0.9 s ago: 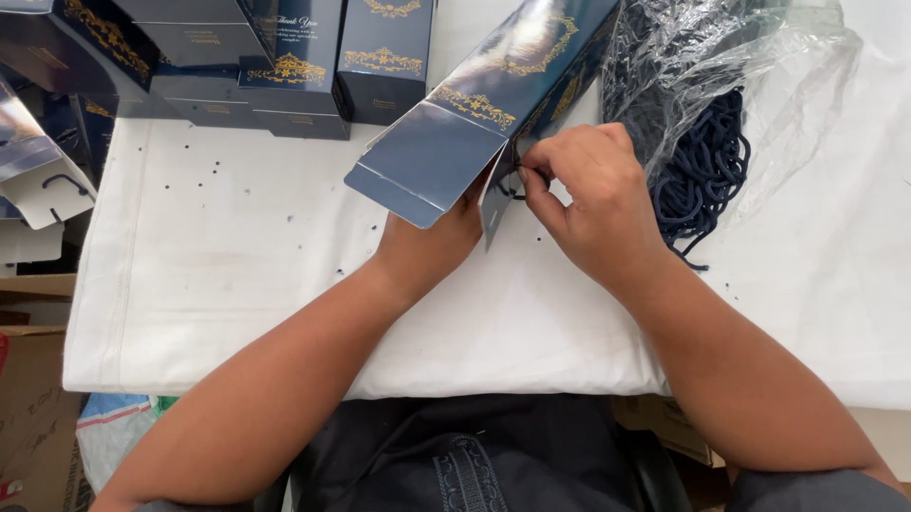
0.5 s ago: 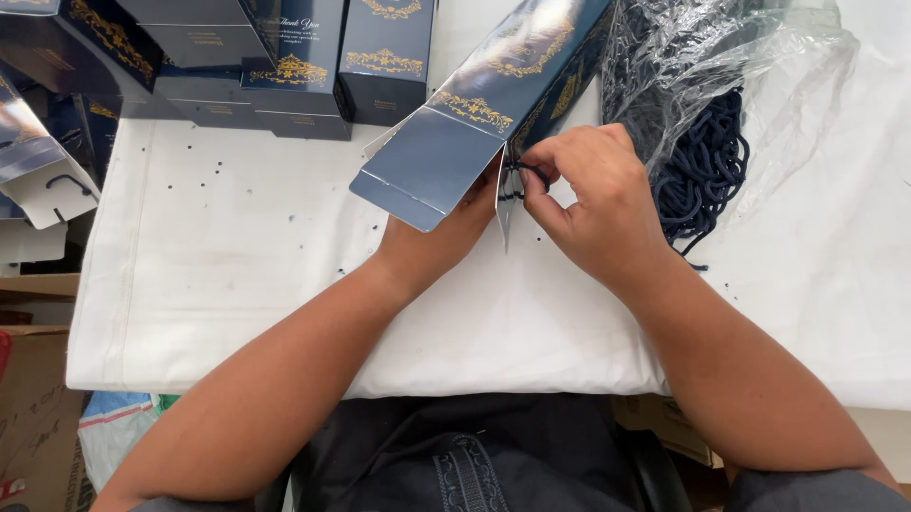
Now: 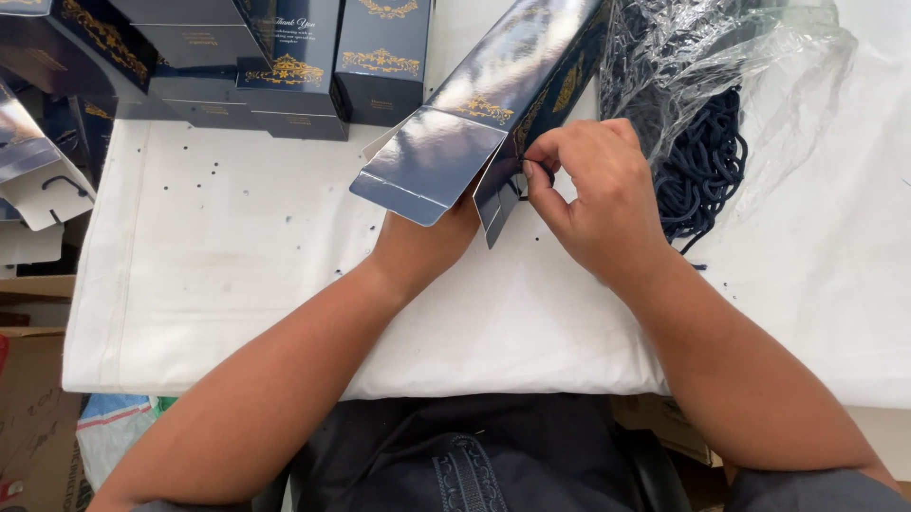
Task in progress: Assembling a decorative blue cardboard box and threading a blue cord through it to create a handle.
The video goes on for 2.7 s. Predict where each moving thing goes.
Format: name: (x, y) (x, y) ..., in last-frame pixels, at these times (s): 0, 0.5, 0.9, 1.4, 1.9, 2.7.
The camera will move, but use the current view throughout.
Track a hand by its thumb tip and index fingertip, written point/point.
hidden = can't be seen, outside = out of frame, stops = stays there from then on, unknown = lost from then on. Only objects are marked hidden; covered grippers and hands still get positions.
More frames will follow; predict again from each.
blue cardboard box with gold ornament: (505, 92) (502, 92) (515, 87) (522, 90) stops
short dark blue handle cord: (527, 179) (533, 175) (529, 178) (534, 197) hidden hidden
left hand: (502, 167)/(492, 184) (498, 170)/(499, 169) (516, 164)/(488, 185) (511, 160)/(517, 127) (505, 166)/(510, 171) (503, 160)/(511, 163)
right hand: (529, 160)/(529, 162) (519, 191)/(519, 118) (532, 190)/(495, 113) (503, 182)/(496, 118) (506, 164)/(529, 135) (513, 162)/(514, 136)

